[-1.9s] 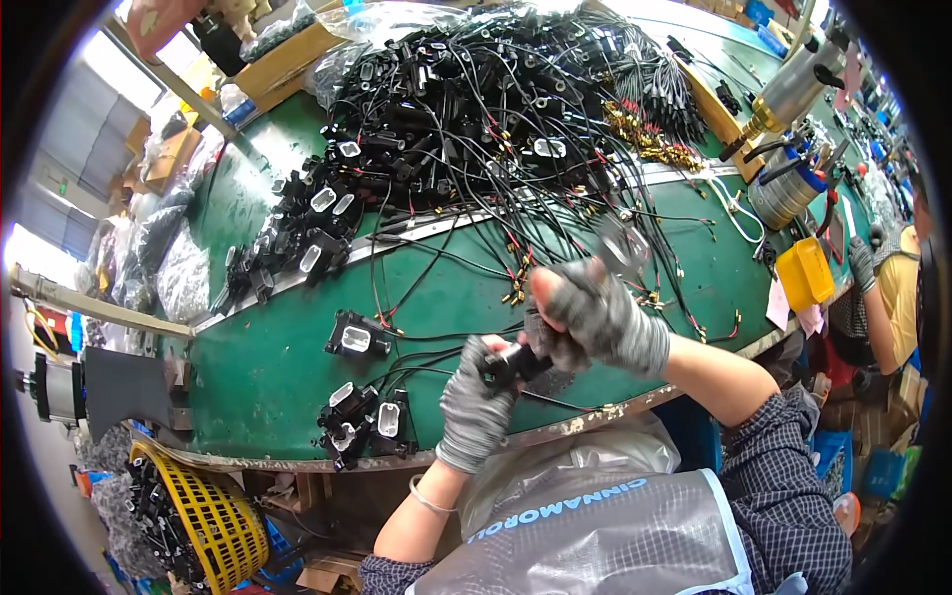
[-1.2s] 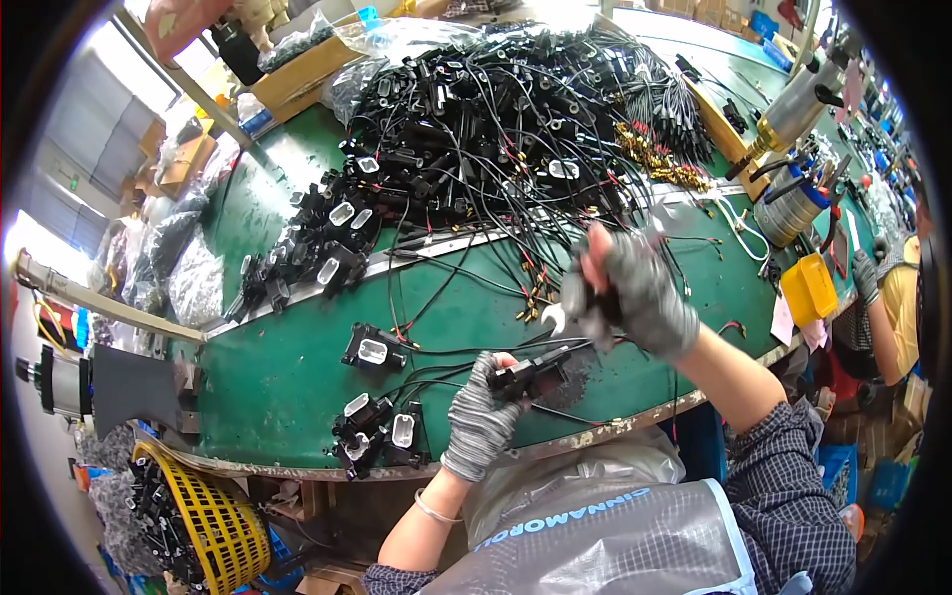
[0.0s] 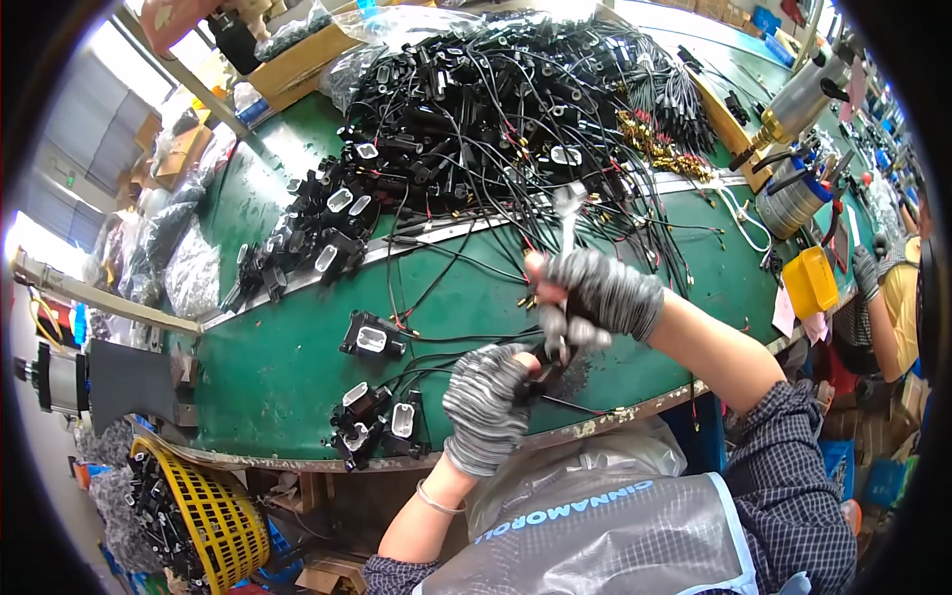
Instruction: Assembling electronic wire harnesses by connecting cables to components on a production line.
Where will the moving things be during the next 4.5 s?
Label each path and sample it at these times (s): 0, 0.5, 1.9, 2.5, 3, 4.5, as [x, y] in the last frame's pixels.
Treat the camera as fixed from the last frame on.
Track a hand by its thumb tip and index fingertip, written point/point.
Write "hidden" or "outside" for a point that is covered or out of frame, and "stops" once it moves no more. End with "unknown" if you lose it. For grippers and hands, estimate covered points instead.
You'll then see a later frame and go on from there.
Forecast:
silver open-end wrench: [565, 275] [571, 243] [567, 231] [584, 366] [581, 393] [581, 393]
black lamp housing with cable: [528, 379] [520, 361] [488, 299] hidden hidden hidden
black housing with clear lens: [336, 256] [336, 256] [336, 256] [329, 246] [456, 387] [451, 377]
black cable with threaded stem: hidden hidden hidden hidden [417, 236] [581, 218]
left hand: [516, 378]/[521, 346] [518, 385]/[499, 341] [477, 334]/[460, 286] [345, 264]/[351, 241] [466, 380]/[434, 358] [446, 370]/[445, 354]
right hand: [535, 259]/[557, 315] [543, 219]/[549, 276] [537, 241]/[545, 227] [574, 361]/[580, 342] [436, 241]/[432, 235] [629, 250]/[622, 241]

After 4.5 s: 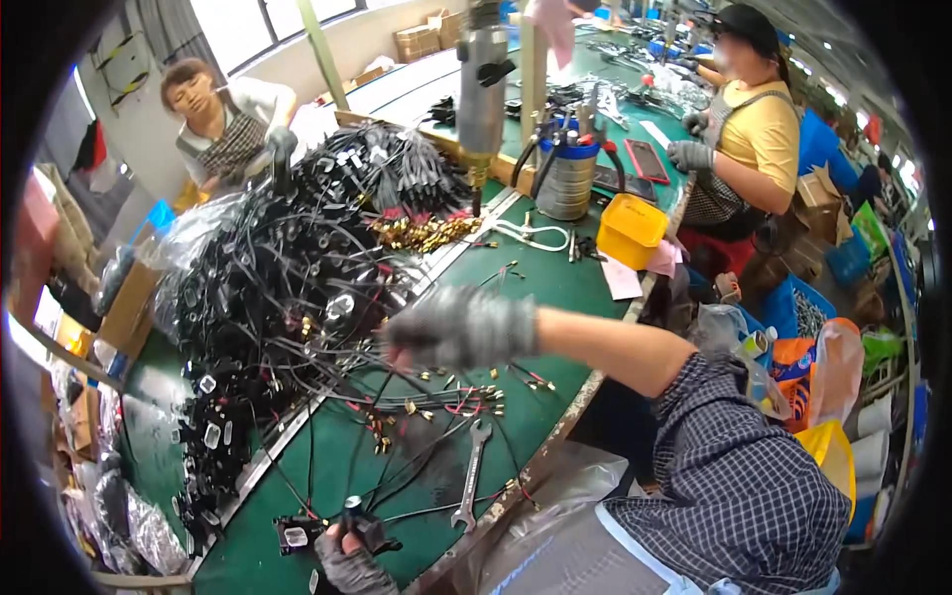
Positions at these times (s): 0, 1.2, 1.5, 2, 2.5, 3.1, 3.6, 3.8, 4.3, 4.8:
black housing with clear lens: [361, 528] [417, 512] [422, 512] [429, 519] [435, 521] [403, 523] stops
black housing with clear lens: [228, 434] [228, 434] [228, 434] [228, 434] [228, 434] [228, 434] [233, 426] [233, 466] [250, 534] [252, 534]
black cable with threaded stem: [379, 350] [410, 488] [411, 489] [412, 490] [416, 493] [434, 479] stops
black cable with threaded stem: hidden hidden hidden hidden hidden [285, 416] [280, 422] [281, 412] [325, 481] [236, 243]
left hand: [354, 526]/[346, 514] [410, 497]/[399, 491] [410, 496]/[399, 493] [419, 498]/[407, 491] [422, 500]/[411, 495] [352, 498]/[333, 485] [249, 441]/[233, 426] [249, 483]/[237, 475] [250, 538]/[236, 537] [243, 546]/[240, 546]
right hand: [411, 368]/[405, 361] [416, 492]/[406, 474] [419, 491]/[406, 473] [427, 495]/[414, 480] [427, 496]/[417, 480] [296, 402]/[292, 395] [291, 405]/[286, 398] [290, 408]/[289, 400] [332, 454]/[326, 451] [263, 296]/[254, 287]

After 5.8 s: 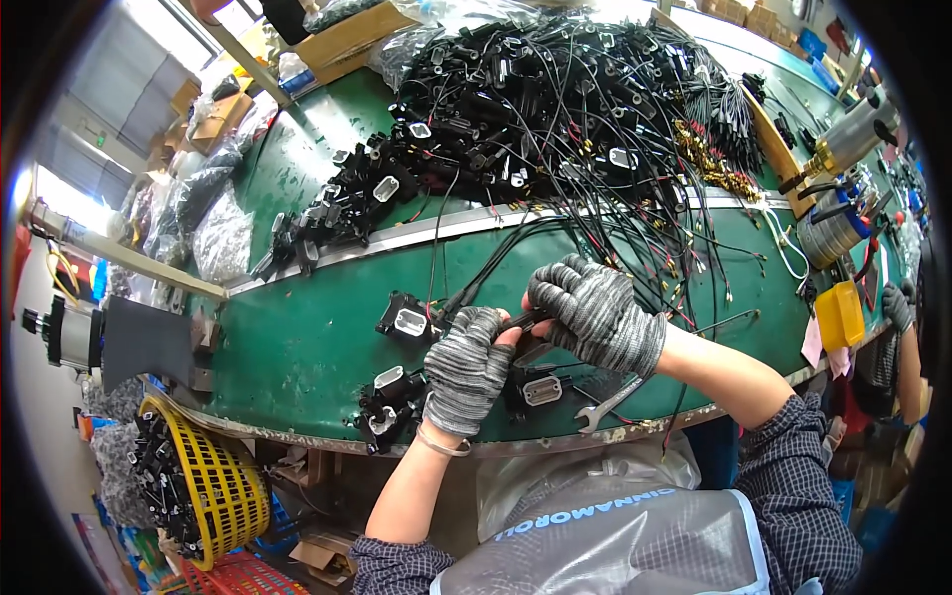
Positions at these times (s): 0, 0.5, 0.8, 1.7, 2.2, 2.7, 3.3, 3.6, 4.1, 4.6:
black housing with clear lens: [516, 341] [516, 354] [512, 359] [477, 368] stops
black housing with clear lens: hidden hidden hidden hidden [333, 228] [333, 297] [527, 351] [545, 348] [563, 356] [567, 361]
black cable with threaded stem: [524, 320] [510, 319] [503, 318] [531, 359] stops
black cable with threaded stem: [461, 299] [461, 299] [461, 299] [468, 296] [498, 125] [528, 225] [553, 333] [570, 329] stops
left hand: [519, 334]/[507, 314] [508, 328]/[497, 316] [503, 327]/[493, 313] [459, 335]/[453, 322] [356, 250]/[354, 229] [327, 296]/[315, 292] [521, 355]/[513, 333] [540, 350]/[534, 324] [558, 342]/[551, 322] [563, 340]/[551, 322]
right hand: [539, 329]/[536, 306] [522, 327]/[521, 301] [514, 333]/[518, 307] [492, 291]/[489, 277] [523, 124]/[504, 115] unknown

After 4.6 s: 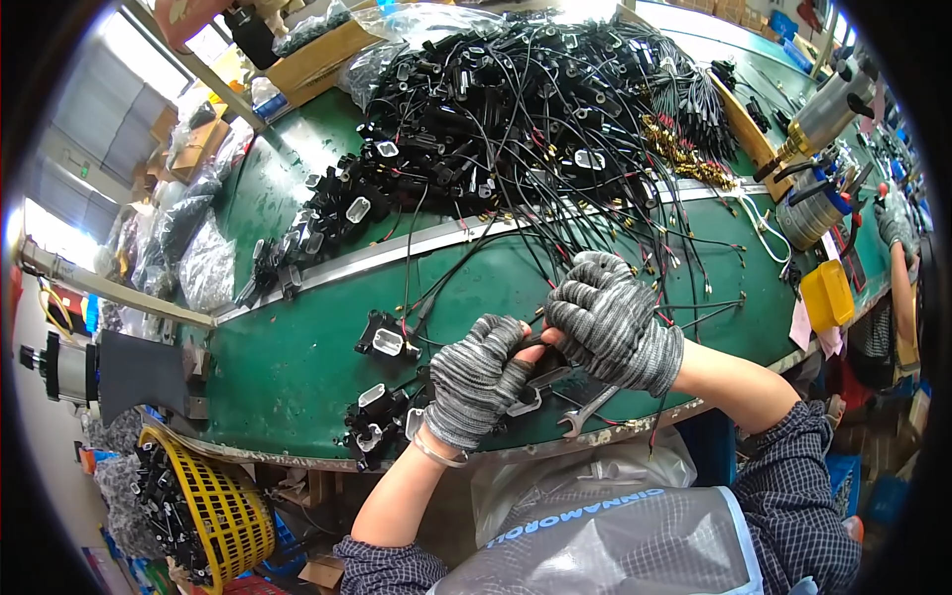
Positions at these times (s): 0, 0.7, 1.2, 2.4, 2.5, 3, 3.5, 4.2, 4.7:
black housing with clear lens: [540, 369] [545, 368] [499, 319] stops
black housing with clear lens: hidden hidden hidden [357, 266] [419, 292] [540, 364] [584, 406] [590, 396] [591, 391]
black cable with threaded stem: [535, 336] [538, 328] [547, 311] stops
black cable with threaded stem: [419, 323] [419, 323] [426, 290] [619, 206] [589, 266] [575, 348] [590, 377] [598, 355] [592, 348]
left hand: [535, 348]/[522, 331] [544, 340]/[537, 321] [486, 328]/[467, 315] [352, 283]/[338, 266] [400, 307]/[386, 288] [535, 371]/[529, 345] [572, 377]/[567, 361] [581, 368]/[566, 354] [585, 361]/[576, 346]
right hand: [548, 339]/[557, 315] [550, 328]/[556, 307] [455, 283]/[444, 279] [667, 243]/[665, 205] [616, 287]/[619, 261] [581, 349]/[577, 326] [590, 373]/[594, 352] [603, 360]/[608, 339] [597, 352]/[606, 336]

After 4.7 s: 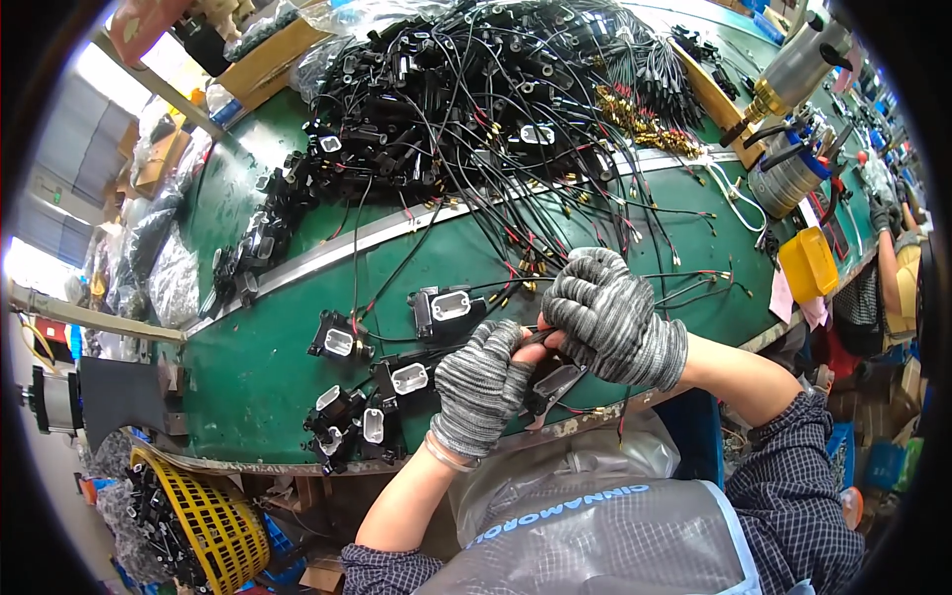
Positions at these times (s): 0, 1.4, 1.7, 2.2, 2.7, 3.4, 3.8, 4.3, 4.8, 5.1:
silver open-end wrench: hidden [627, 358] [615, 282] [592, 265] [570, 253] [596, 323] [619, 299] [621, 333] [635, 269] [554, 251]
black housing with clear lens: [547, 381] [544, 357] [575, 370] [564, 362] [545, 352] [514, 354] [520, 357] [518, 359] [532, 350] [544, 354]
black cable with threaded stem: [537, 336] [576, 343] [607, 354] [597, 344] [577, 332] hidden hidden hidden [557, 321] [559, 317]
left hand: [539, 349]/[528, 333] [549, 370]/[538, 343] [553, 379]/[559, 355] [541, 372]/[542, 348] [529, 365]/[524, 338] [527, 360]/[512, 329] [524, 361]/[511, 331] [528, 364]/[512, 333] [523, 360]/[507, 332] [528, 353]/[518, 331]
right hand: [549, 339]/[559, 321] [612, 348]/[594, 358] [610, 239]/[604, 300] [578, 223]/[583, 288] [548, 220]/[555, 277] [543, 313]/[552, 321] [575, 251]/[580, 305] [573, 275]/[557, 312] [575, 225]/[564, 296] [529, 230]/[540, 292]

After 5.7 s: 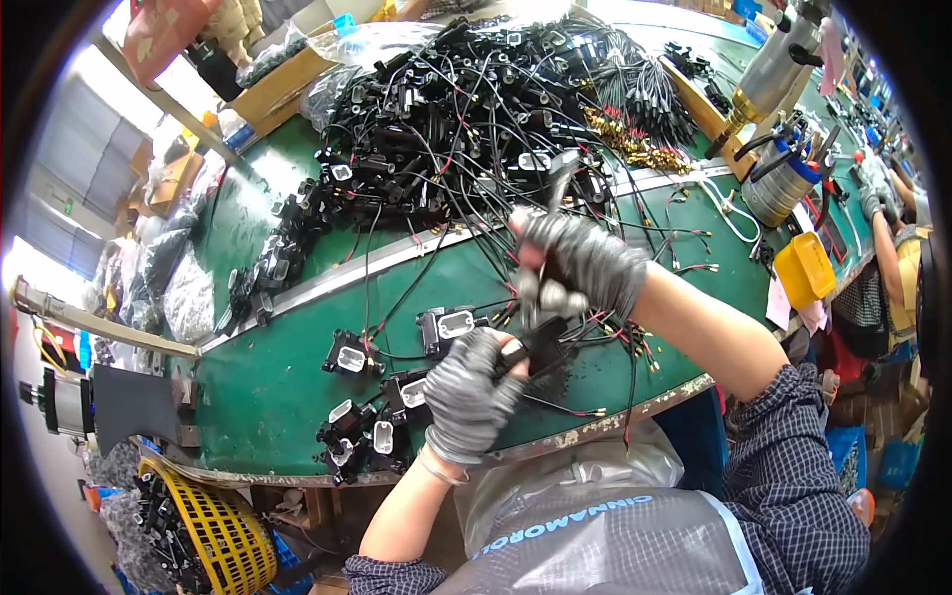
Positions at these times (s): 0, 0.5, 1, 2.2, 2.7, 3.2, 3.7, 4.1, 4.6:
silver open-end wrench: [544, 238] [549, 247] [542, 81] [530, 265] [534, 259] [557, 231] [574, 235] [562, 210] [588, 198]
black housing with clear lens: [449, 326] [449, 326] [449, 326] [512, 376] [506, 374] [482, 374] [474, 357] [497, 350] [490, 335]
black cable with threaded stem: [498, 315] [498, 315] [498, 315] [538, 352] [536, 353] [514, 344] [512, 329] [527, 319] [527, 305]
left hand: [519, 362]/[504, 336] [519, 352]/[500, 330] [406, 335]/[392, 315] [491, 370]/[491, 345] [500, 369]/[491, 336] [488, 383]/[486, 349] [494, 374]/[474, 329] [498, 366]/[485, 328] [508, 355]/[484, 318]
right hand: [523, 212]/[530, 276] [507, 278]/[526, 310] [509, 100]/[509, 86] [514, 226]/[517, 276] [511, 228]/[531, 289] [524, 215]/[536, 277] [539, 197]/[534, 258] [532, 189]/[538, 250] [536, 183]/[541, 255]

